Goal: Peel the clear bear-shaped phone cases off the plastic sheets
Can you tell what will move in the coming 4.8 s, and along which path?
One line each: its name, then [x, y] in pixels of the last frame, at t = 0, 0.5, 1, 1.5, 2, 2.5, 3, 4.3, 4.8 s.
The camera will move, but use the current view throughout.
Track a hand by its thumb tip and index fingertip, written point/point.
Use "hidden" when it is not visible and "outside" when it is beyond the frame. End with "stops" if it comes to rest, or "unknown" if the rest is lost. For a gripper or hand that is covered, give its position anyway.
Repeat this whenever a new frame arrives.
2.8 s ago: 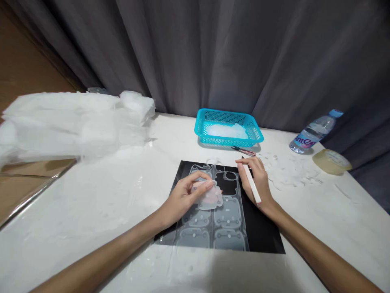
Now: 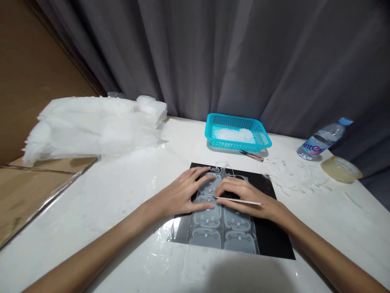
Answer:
white craft knife: [239, 201] [236, 207] [237, 218] [244, 220] [272, 166] [251, 193] [241, 195] [245, 207] [247, 198]
clear bear-shaped case: [210, 186] [210, 186] [210, 186] [210, 181] [240, 157] [215, 186] [205, 179] [191, 170] [212, 192]
left hand: [211, 209]/[217, 178] [212, 210]/[217, 179] [213, 209]/[216, 177] [213, 196]/[197, 195] [207, 202]/[192, 201] [216, 189]/[216, 183] [214, 182]/[209, 174] [197, 157]/[191, 163] [216, 176]/[213, 180]
right hand: [220, 202]/[217, 201] [215, 202]/[213, 201] [213, 200]/[213, 198] [215, 196]/[210, 190] [251, 152]/[247, 157] [225, 193]/[212, 184] [220, 183]/[216, 179] [226, 184]/[226, 190] [231, 177]/[225, 179]

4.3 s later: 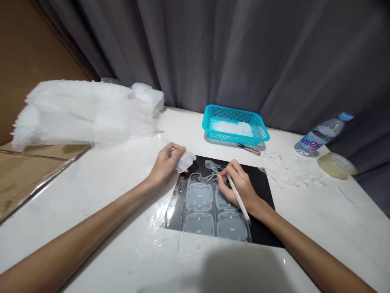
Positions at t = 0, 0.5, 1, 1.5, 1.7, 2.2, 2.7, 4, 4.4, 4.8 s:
white craft knife: [238, 198] [240, 190] [242, 194] [244, 192] [243, 191] [265, 159] [267, 151] [256, 214] [254, 217] [270, 207]
clear molded sheet of cases: [214, 211] [216, 212] [216, 212] [216, 212] [216, 212] [214, 205] [212, 202] stops
clear bear-shaped case: [185, 161] [205, 183] [207, 188] [208, 191] [209, 191] [237, 149] [246, 126] hidden hidden hidden
clear bear-shaped case: [225, 200] [225, 200] [225, 200] [225, 200] [225, 200] [225, 200] [225, 200] [225, 200] [225, 200] [233, 181]
left hand: [191, 148]/[186, 154] [210, 167]/[207, 171] [213, 172]/[209, 176] [214, 173]/[211, 180] [217, 176]/[213, 182] [223, 202]/[214, 180] [224, 211]/[222, 177] [228, 204]/[228, 186] [228, 205]/[228, 181] [228, 205]/[224, 171]
right hand: [220, 175]/[220, 181] [225, 168]/[219, 171] [221, 175]/[220, 182] [218, 176]/[221, 184] [218, 176]/[221, 184] [248, 139]/[249, 150] [249, 135]/[241, 139] [235, 203]/[232, 205] [230, 201]/[226, 197] [246, 180]/[238, 176]

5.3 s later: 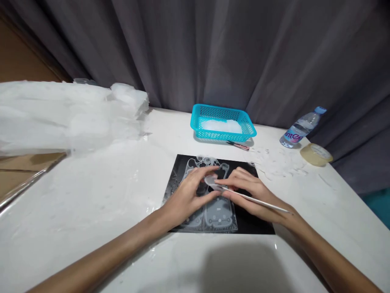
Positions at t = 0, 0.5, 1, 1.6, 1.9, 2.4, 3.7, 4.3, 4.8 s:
white craft knife: [253, 200] [247, 203] [248, 209] [246, 209] [244, 210] [249, 208] [244, 209] [249, 197] [262, 183]
clear molded sheet of cases: [205, 205] [205, 205] [205, 205] [205, 205] [205, 205] [205, 205] [205, 205] [205, 205] [209, 198]
clear bear-shaped case: [213, 181] [210, 191] [210, 190] [211, 193] [210, 191] [208, 186] [206, 187] [209, 192] [183, 175]
left hand: [220, 192]/[218, 168] [217, 194]/[220, 193] [218, 193]/[221, 190] [215, 195]/[221, 190] [216, 195]/[221, 189] [216, 186]/[214, 184] [217, 177]/[214, 182] [220, 183]/[217, 185] [201, 174]/[197, 175]
right hand: [228, 192]/[217, 184] [224, 191]/[220, 183] [225, 192]/[221, 189] [223, 193]/[219, 188] [225, 191]/[219, 190] [229, 186]/[226, 189] [228, 186]/[225, 186] [221, 189]/[222, 191] [235, 173]/[236, 178]

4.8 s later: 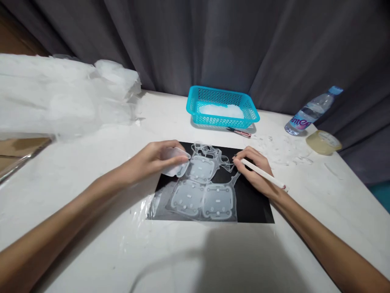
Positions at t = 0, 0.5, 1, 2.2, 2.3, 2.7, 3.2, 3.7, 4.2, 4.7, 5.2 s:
white craft knife: [262, 173] [253, 173] [247, 206] [247, 207] [248, 207] [248, 209] [248, 207] [249, 211] [241, 208] [245, 204] [240, 206]
clear bear-shaped case: [175, 163] [196, 181] [206, 180] [210, 177] [210, 178] [211, 186] [215, 186] [213, 180] stops
left hand: [195, 163]/[192, 163] [205, 177]/[205, 180] [210, 180]/[211, 180] [203, 178]/[204, 177] [203, 179]/[204, 178] [209, 197]/[208, 190] [210, 203]/[214, 196] [204, 183]/[206, 183] [209, 183]/[213, 182] [204, 178]/[207, 178] [206, 181]/[207, 181]
right hand: [233, 162]/[234, 167] [241, 157]/[238, 151] [219, 185]/[218, 181] [224, 180]/[220, 178] [224, 180]/[220, 177] [224, 181]/[221, 179] [225, 182]/[220, 179] [225, 183]/[222, 180] [222, 183]/[220, 176] [228, 177]/[224, 174] [224, 182]/[220, 175]

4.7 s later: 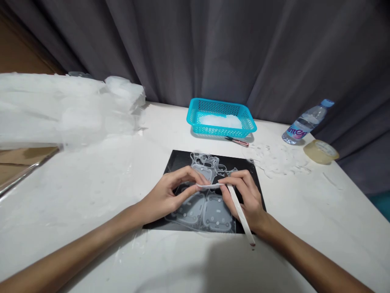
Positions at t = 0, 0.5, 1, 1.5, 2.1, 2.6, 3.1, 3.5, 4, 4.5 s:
white craft knife: [241, 214] [236, 216] [238, 216] [239, 221] [239, 224] [239, 226] [238, 229] [234, 228] [256, 142] [250, 157]
clear bear-shaped case: [209, 186] [209, 188] [206, 186] [205, 188] [205, 188] [206, 192] [205, 197] [205, 196] [240, 119] [225, 118]
left hand: [201, 187]/[205, 187] [203, 190]/[204, 190] [203, 188]/[203, 186] [202, 190]/[206, 189] [201, 188]/[204, 188] [204, 191]/[205, 193] [205, 197]/[212, 197] [205, 197]/[212, 193] [205, 210]/[207, 172] [206, 215]/[207, 184]
right hand: [224, 186]/[220, 183] [221, 191]/[217, 185] [221, 188]/[217, 186] [220, 193]/[216, 190] [221, 192]/[217, 191] [215, 198]/[214, 197] [213, 202]/[211, 197] [214, 199]/[213, 195] [249, 119]/[248, 121] [236, 138]/[231, 139]

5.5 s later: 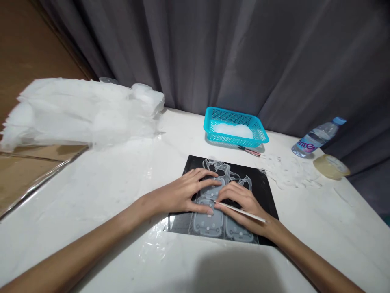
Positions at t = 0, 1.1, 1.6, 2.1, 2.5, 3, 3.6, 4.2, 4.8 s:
white craft knife: [241, 212] [242, 223] [245, 211] [245, 214] [245, 218] [245, 219] [243, 219] [245, 222] [248, 217]
clear molded sheet of cases: [221, 208] [223, 204] [225, 204] stops
left hand: [212, 215]/[224, 184] [217, 198]/[203, 184] [218, 205]/[203, 198] [220, 202]/[205, 206] [218, 202]/[213, 199] [217, 204]/[210, 199] [223, 198]/[211, 208] [220, 202]/[203, 205] [218, 197]/[212, 198]
right hand: [217, 206]/[218, 206] [222, 198]/[219, 189] [224, 191]/[221, 189] [225, 193]/[221, 191] [222, 200]/[219, 192] [224, 199]/[222, 199] [223, 197]/[219, 189] [225, 195]/[219, 192] [226, 200]/[224, 200]

